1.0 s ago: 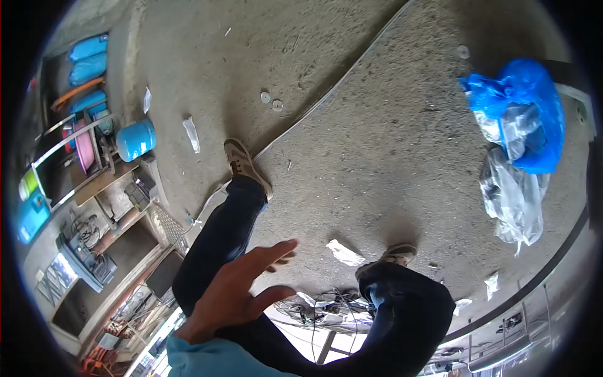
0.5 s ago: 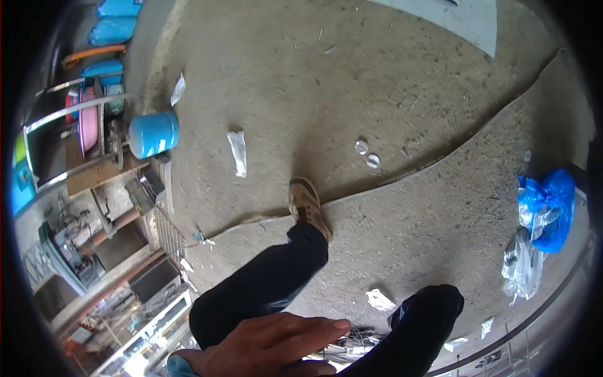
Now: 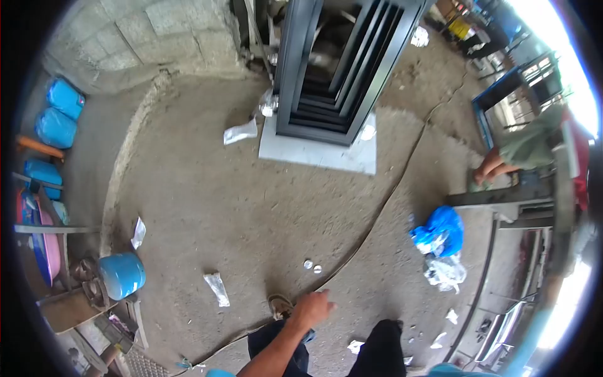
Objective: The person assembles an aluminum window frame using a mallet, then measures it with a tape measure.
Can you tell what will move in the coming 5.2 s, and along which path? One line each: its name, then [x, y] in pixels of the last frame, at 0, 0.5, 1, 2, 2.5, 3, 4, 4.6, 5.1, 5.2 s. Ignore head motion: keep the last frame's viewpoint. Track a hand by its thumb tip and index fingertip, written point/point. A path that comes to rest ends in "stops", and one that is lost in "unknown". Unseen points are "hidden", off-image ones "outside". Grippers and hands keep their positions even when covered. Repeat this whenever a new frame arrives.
left hand: [335, 304]/[327, 293] [230, 328]/[225, 318] [252, 185]/[242, 186] [463, 20]/[454, 19] [437, 10]/[428, 9] [433, 5]/[427, 5] outside/[449, 1] outside outside outside
right hand: [395, 352]/[401, 341] [397, 334]/[394, 320] [488, 132]/[475, 144] [509, 100]/[507, 112] [509, 101]/[506, 108] [451, 21]/[446, 22] [473, 32]/[471, 35] [459, 21]/[459, 24] [456, 18]/[456, 21] [455, 14]/[455, 17]

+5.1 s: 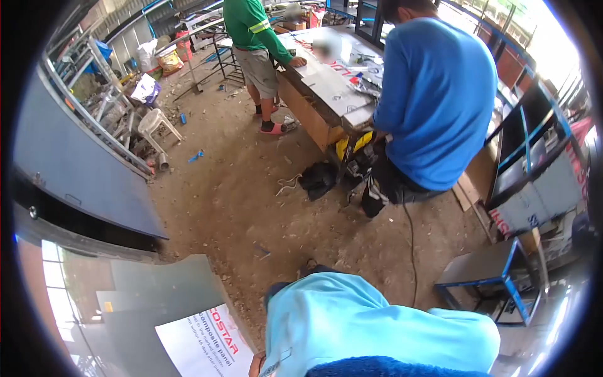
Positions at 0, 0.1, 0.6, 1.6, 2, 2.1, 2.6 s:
left hand: [256, 346]/[257, 344] [248, 328]/[249, 327] [181, 203]/[182, 204] [205, 126]/[203, 129] [203, 88]/[203, 89] [205, 81]/[206, 83] [225, 100]/[225, 102]
right hand: [369, 307]/[372, 310] [362, 283]/[365, 285] [275, 143]/[276, 146] [246, 76]/[247, 78] [250, 122]/[250, 126] [247, 132]/[247, 137] [254, 126]/[257, 130]

